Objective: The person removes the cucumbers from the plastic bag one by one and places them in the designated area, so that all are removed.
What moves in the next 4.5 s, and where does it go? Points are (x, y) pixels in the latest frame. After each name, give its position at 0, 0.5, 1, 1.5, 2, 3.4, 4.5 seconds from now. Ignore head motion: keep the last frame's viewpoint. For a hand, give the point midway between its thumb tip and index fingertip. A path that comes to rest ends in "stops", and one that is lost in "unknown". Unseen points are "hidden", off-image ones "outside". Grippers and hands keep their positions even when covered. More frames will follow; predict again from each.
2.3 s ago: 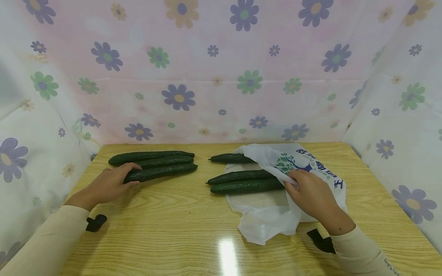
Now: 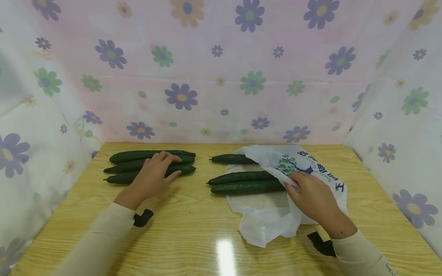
left hand: (185, 168) (221, 168) (237, 164) (235, 163) (235, 164) (239, 170) (237, 163)

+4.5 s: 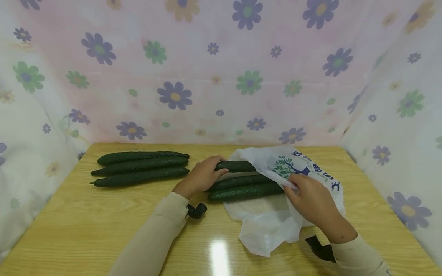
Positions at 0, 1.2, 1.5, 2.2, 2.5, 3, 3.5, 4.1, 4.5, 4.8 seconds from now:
curved dark green cucumber: (244, 166) (235, 168) (229, 170) (213, 171) (207, 171) (191, 177) (169, 180) (155, 181) (147, 187) (145, 187)
left hand: (233, 165) (217, 167) (211, 169) (191, 170) (182, 171) (160, 176) (136, 180) (119, 184) (111, 189) (109, 191)

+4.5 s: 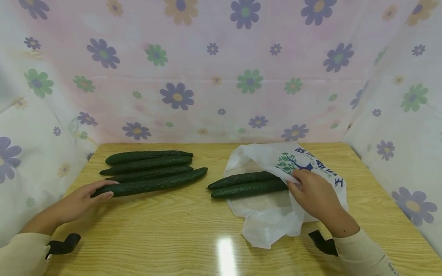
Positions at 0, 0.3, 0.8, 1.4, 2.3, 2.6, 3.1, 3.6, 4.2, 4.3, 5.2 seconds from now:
left hand: (119, 188) (116, 189) (111, 189) (119, 184) (154, 171) (173, 169) (206, 169) (239, 177) (243, 182) (242, 182) (242, 191)

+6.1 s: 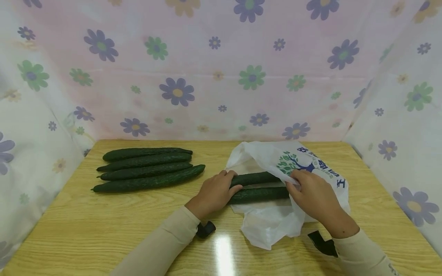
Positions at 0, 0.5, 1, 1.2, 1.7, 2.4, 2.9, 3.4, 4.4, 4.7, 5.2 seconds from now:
dark green cucumber: (253, 178) (252, 175) (250, 173) (250, 173) (238, 171) (218, 172) (200, 176) (181, 178) (154, 191) (153, 191) (146, 195)
left hand: (244, 183) (242, 177) (242, 175) (242, 175) (228, 173) (202, 174) (182, 179) (162, 180) (134, 193) (132, 194) (124, 200)

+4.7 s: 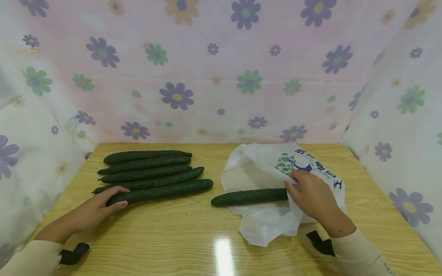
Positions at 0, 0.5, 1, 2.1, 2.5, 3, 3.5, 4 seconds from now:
left hand: (133, 196) (125, 202) (136, 194) (252, 195) (252, 198) (250, 200) (251, 197) (250, 192)

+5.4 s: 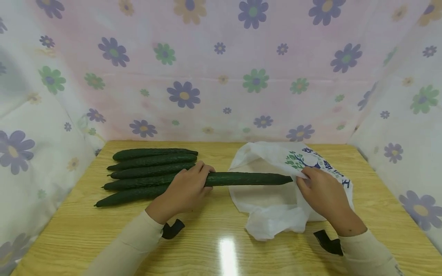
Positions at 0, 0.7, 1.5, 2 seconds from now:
long dark green cucumber: (233, 179) (192, 187) (165, 200) (157, 201)
left hand: (217, 181) (169, 191) (143, 206) (137, 208)

